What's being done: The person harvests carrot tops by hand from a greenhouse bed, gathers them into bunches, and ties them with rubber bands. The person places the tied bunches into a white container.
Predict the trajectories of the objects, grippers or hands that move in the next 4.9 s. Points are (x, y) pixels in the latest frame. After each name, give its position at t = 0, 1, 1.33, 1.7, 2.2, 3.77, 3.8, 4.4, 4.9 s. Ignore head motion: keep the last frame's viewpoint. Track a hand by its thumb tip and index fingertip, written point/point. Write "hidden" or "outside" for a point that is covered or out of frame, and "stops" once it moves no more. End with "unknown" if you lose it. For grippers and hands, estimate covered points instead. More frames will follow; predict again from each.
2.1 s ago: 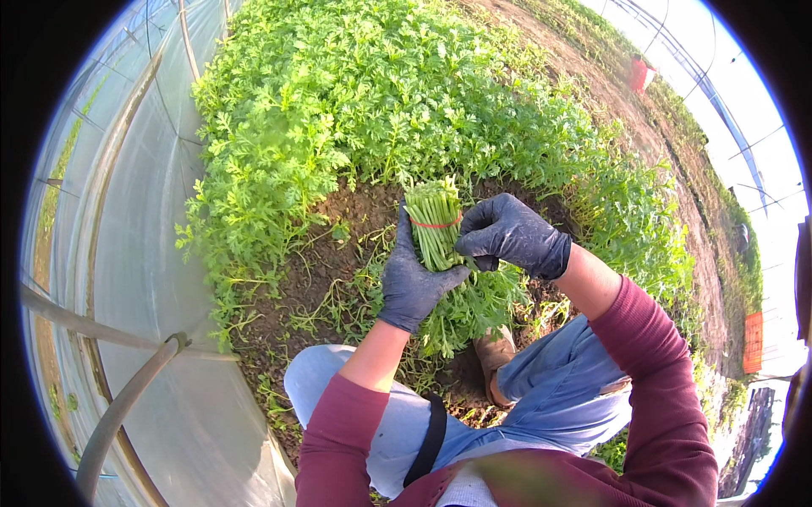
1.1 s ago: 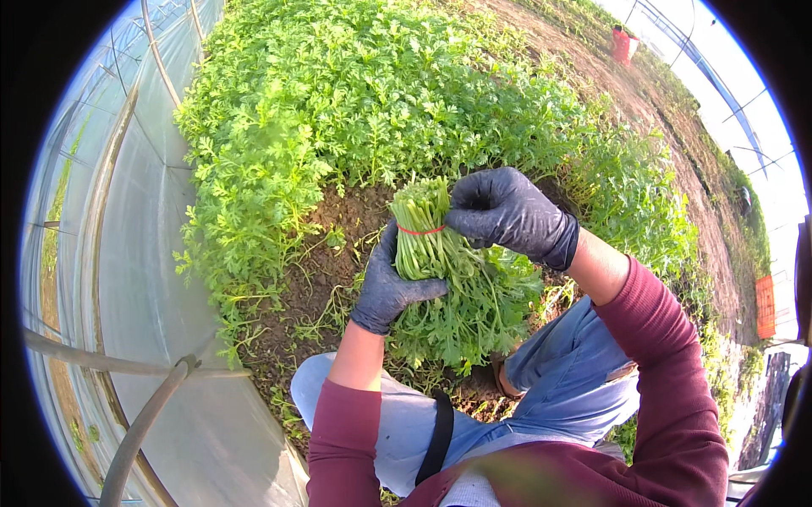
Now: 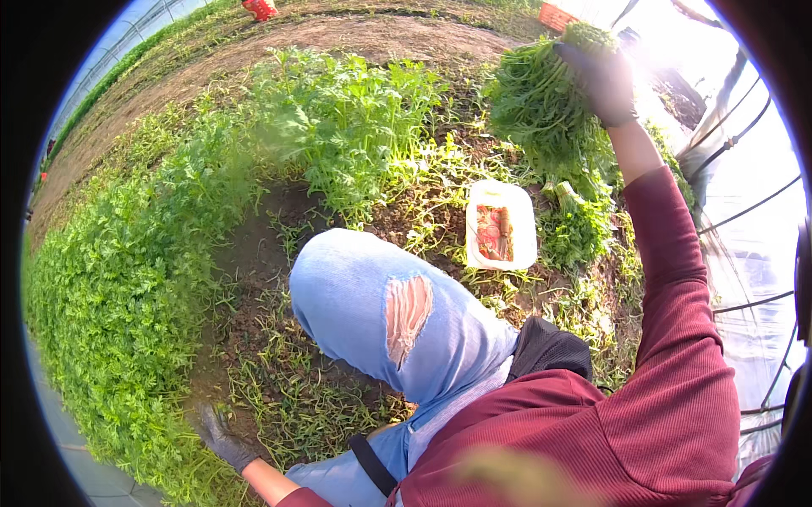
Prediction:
loose bunch of greens with roots: hidden hidden hidden hidden hidden hidden hidden (200, 260) (214, 290)
left hand: (207, 414)/(191, 410) (224, 431)/(230, 429) (232, 426)/(227, 417) (252, 429)/(247, 419) (257, 466)/(251, 463) (253, 456)/(237, 454) (253, 456)/(238, 454) (263, 467)/(244, 465) (278, 480)/(258, 476)
right hand: (557, 61)/(562, 48) (503, 158)/(502, 159) (324, 174)/(326, 174) (202, 315)/(201, 304) (176, 365)/(172, 346) (193, 287)/(190, 283) (194, 285)/(190, 281) (216, 285)/(216, 283) (218, 307)/(218, 300)

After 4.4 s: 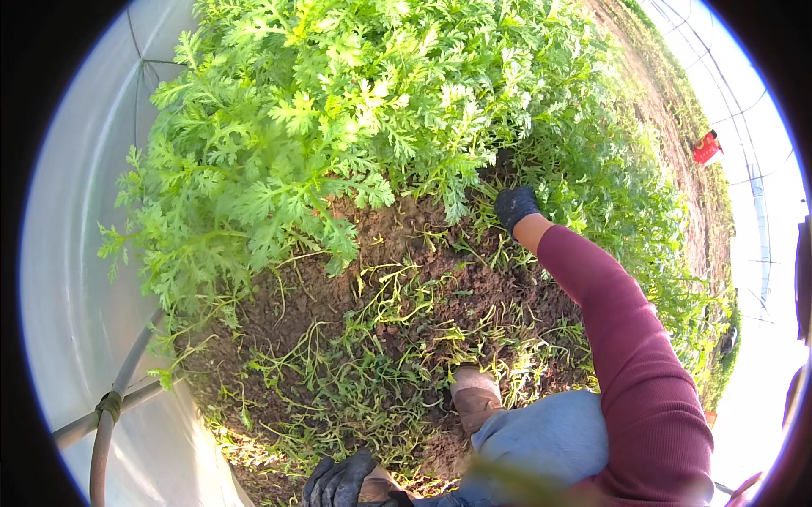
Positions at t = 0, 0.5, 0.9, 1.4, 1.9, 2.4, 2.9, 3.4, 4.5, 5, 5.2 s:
loose bunch of greens with roots: (539, 190) (526, 240) (410, 230) (473, 322) (482, 352) (496, 339) (502, 343) (507, 338) (492, 335) stops
left hand: (389, 504)/(364, 467) outside/(347, 480) outside/(335, 495) (354, 487)/(341, 457) (433, 335)/(423, 304) (419, 329)/(396, 310) (450, 333)/(442, 325) (412, 323)/(400, 320) (443, 323)/(427, 312) (442, 316)/(428, 310) (426, 306)/(411, 300)
right hand: (507, 213)/(507, 210) (503, 245)/(508, 240) (418, 264)/(408, 237) (451, 343)/(449, 329) (467, 380)/(452, 359) (477, 358)/(463, 345) (491, 373)/(476, 355) (493, 358)/(477, 343) (472, 342)/(469, 339) (480, 348)/(467, 347) (484, 346)/(469, 344)

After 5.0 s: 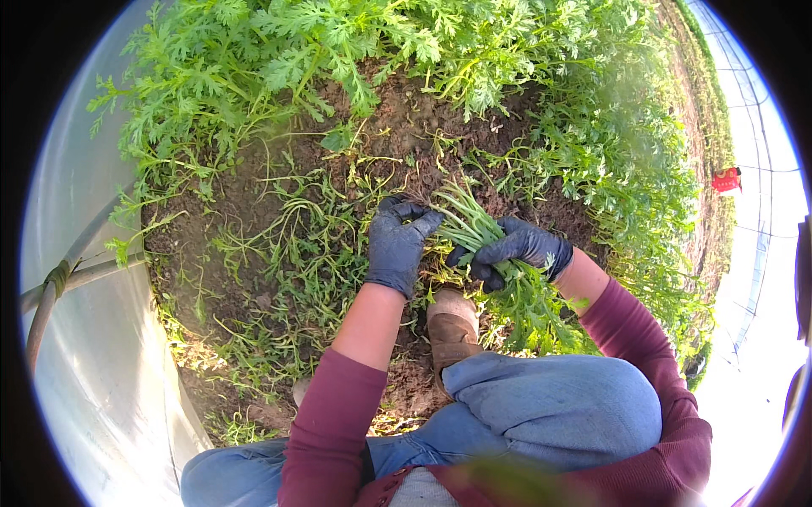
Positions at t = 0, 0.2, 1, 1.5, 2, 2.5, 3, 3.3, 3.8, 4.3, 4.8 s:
loose bunch of greens with roots: (495, 251) (496, 251) (444, 256) (409, 263) (414, 271) (442, 280) (418, 257) (378, 257) (421, 278) (406, 247) (425, 263)
small handful of green stems: hidden hidden hidden hidden (586, 174) (511, 194) (497, 236) (502, 235) (506, 206) (497, 240) (496, 214)
left hand: (439, 218)/(425, 210) (423, 206)/(408, 197) (429, 194)/(455, 188) (403, 193)/(425, 191) (419, 205)/(436, 206) (452, 217)/(465, 210) (463, 218)/(441, 206) (388, 193)/(378, 203) (434, 208)/(433, 207) (443, 212)/(428, 196) (460, 220)/(449, 213)
right hand: (478, 258)/(461, 256) (483, 255)/(464, 254) (451, 279)/(443, 294) (558, 152)/(556, 140) (574, 171)/(576, 171) (495, 194)/(486, 201) (462, 252)/(457, 237) (483, 247)/(470, 234) (497, 190)/(484, 195) (494, 182)/(465, 223) (487, 188)/(476, 207)

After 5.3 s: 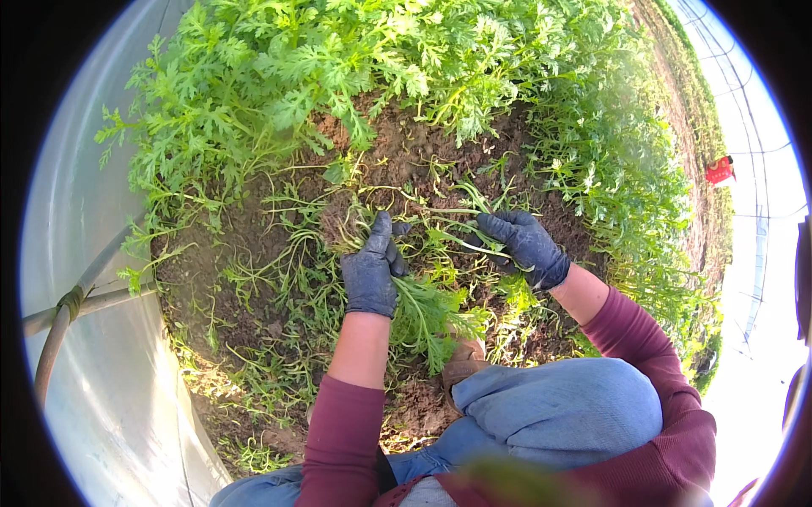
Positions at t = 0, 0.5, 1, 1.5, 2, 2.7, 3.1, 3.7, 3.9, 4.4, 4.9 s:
loose bunch of greens with roots: (396, 281) (396, 281) (410, 289) (428, 289) (425, 280) (422, 273) (428, 277) (432, 262) (433, 263) (425, 269) (410, 281)
small handful of green stems: (492, 236) (496, 236) (476, 236) (455, 251) (452, 252) hidden hidden hidden hidden hidden hidden
handful of leafy greens: hidden hidden hidden hidden hidden hidden hidden (577, 172) (573, 196) (572, 199) (574, 204)
left hand: (393, 216)/(404, 229) (393, 224)/(410, 227) (406, 232)/(417, 235) (425, 229)/(443, 234) (426, 242)/(439, 229) (405, 221)/(425, 222) (412, 231)/(432, 234) (419, 225)/(438, 230) (421, 223)/(439, 228) (419, 226)/(437, 230) (402, 229)/(423, 235)
right hand: (480, 216)/(471, 233) (489, 216)/(472, 248) (482, 218)/(461, 260) (453, 256)/(453, 251) (451, 264)/(454, 268) (469, 237)/(467, 234) (559, 147)/(553, 126) (562, 180)/(567, 181) (561, 201)/(566, 195) (569, 198)/(570, 193) (573, 203)/(574, 201)

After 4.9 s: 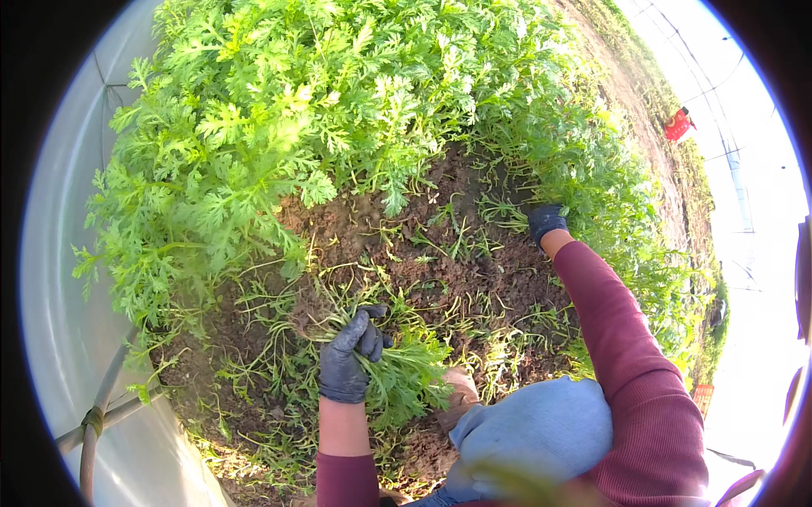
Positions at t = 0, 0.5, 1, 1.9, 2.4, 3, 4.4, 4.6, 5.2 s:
loose bunch of greens with roots: (378, 357) (381, 364) (388, 366) (346, 338) (380, 342) (378, 342) (378, 344) (369, 344) (367, 341)
handful of leafy greens: (535, 221) (514, 236) (491, 271) (458, 331) (457, 335) (457, 337) (456, 304) (447, 309) (460, 316)
left hand: (358, 314)/(381, 311) (373, 312)/(393, 315) (398, 320)/(406, 321) (365, 310)/(348, 297) (426, 327)/(411, 307) (422, 323)/(403, 303) (414, 325)/(404, 312) (390, 318)/(375, 312) (394, 328)/(376, 311)
right hand: (534, 220)/(536, 217) (498, 255)/(503, 244) (471, 288)/(484, 278) (453, 362)/(433, 350) (441, 366)/(428, 354) (446, 366)/(427, 353) (450, 312)/(408, 277) (458, 307)/(413, 270) (462, 333)/(429, 283)

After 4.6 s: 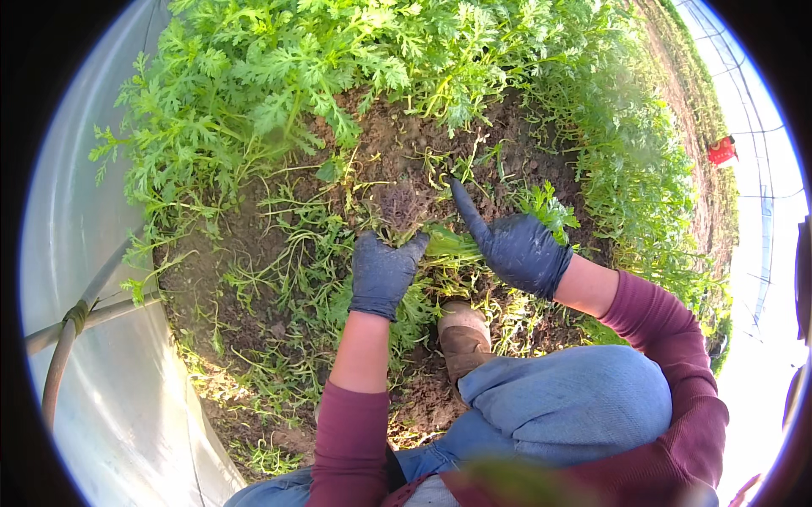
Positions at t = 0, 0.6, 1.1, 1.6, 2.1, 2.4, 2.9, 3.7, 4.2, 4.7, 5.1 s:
loose bunch of greens with roots: (396, 264) (396, 259) (411, 289) (442, 279) (445, 258) (457, 279) (446, 278) (431, 269) (394, 252) (401, 254) (404, 247)
handful of leafy greens: (488, 238) (496, 252) (523, 223) (458, 241) hidden hidden hidden hidden hidden hidden hidden
left hand: (425, 239)/(408, 232) (429, 249)/(411, 229) (413, 227)/(429, 226) (449, 238)/(459, 225) (437, 225)/(457, 218) (461, 245)/(472, 224) (460, 248)/(450, 227) (408, 213)/(418, 235) (365, 212)/(368, 237) (383, 218)/(385, 239) (398, 214)/(397, 231)
right hand: (497, 241)/(462, 189) (495, 270)/(471, 213) (516, 218)/(505, 224) (470, 254)/(465, 230) (445, 293)/(449, 235) (453, 296)/(426, 263) (433, 241)/(445, 220) (444, 245)/(438, 246) (556, 157)/(552, 132) (574, 124)/(572, 119) (579, 167)/(578, 161)

